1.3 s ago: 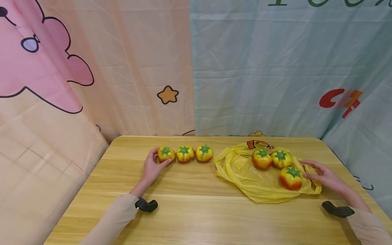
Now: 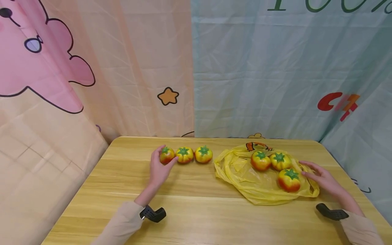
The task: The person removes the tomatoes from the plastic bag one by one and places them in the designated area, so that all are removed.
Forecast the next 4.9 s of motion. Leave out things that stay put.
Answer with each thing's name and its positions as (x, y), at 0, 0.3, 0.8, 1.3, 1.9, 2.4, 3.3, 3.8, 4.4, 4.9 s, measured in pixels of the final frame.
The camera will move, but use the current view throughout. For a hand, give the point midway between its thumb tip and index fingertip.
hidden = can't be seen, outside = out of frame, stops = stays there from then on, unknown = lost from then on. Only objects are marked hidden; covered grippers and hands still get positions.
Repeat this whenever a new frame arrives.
left hand: (169, 152) (180, 152) (200, 151) (222, 152) (244, 152) (252, 152) (262, 157) (261, 159) (258, 158) (254, 158)

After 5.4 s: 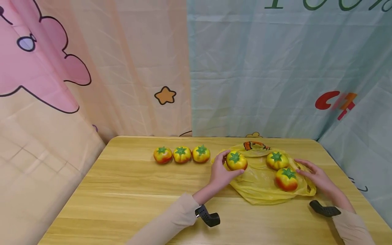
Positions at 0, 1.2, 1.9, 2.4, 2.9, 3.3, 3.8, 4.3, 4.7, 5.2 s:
yellow-red tomato: (236, 162) (203, 169) stops
left hand: (236, 160) (203, 168) (201, 171) (199, 171) (197, 167) (203, 157) (221, 158) (228, 157) (231, 159) (248, 161)

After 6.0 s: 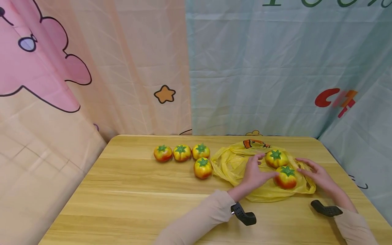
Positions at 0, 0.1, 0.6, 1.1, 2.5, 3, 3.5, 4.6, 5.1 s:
yellow-red tomato: (285, 178) (285, 178) (285, 178) (285, 177) (286, 177) (284, 175) (280, 174) (259, 169) (240, 167)
left hand: (272, 165) (275, 165) (280, 170) (285, 175) (285, 176) (283, 175) (280, 173) (258, 170) (238, 167)

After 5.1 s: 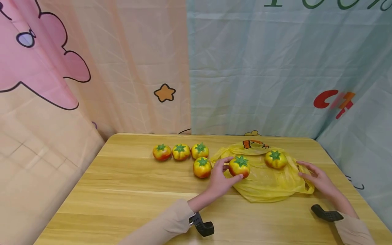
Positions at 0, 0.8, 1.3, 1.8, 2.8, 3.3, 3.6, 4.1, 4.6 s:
yellow-red tomato: (239, 167) (214, 169) (198, 171) (180, 169) stops
left hand: (238, 167) (212, 171) (195, 173) (178, 172) (176, 169) stops

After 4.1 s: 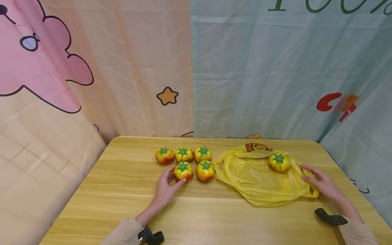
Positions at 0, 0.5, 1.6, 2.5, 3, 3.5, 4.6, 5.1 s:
left hand: (179, 173) (178, 173) (182, 172) (214, 173) (235, 172) (246, 168) (269, 157) (277, 156)

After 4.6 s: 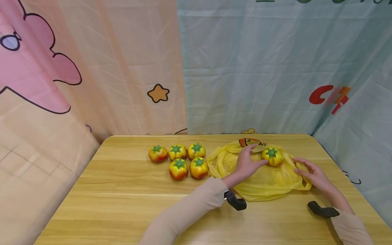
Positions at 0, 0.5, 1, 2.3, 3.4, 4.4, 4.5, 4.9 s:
yellow ribbed tomato: (272, 157) (272, 157) (272, 156) (271, 158) (254, 160) (222, 169) (216, 170) (194, 172)
left hand: (262, 153) (269, 151) (271, 152) (272, 157) (254, 158) (220, 169) (215, 169) (192, 173)

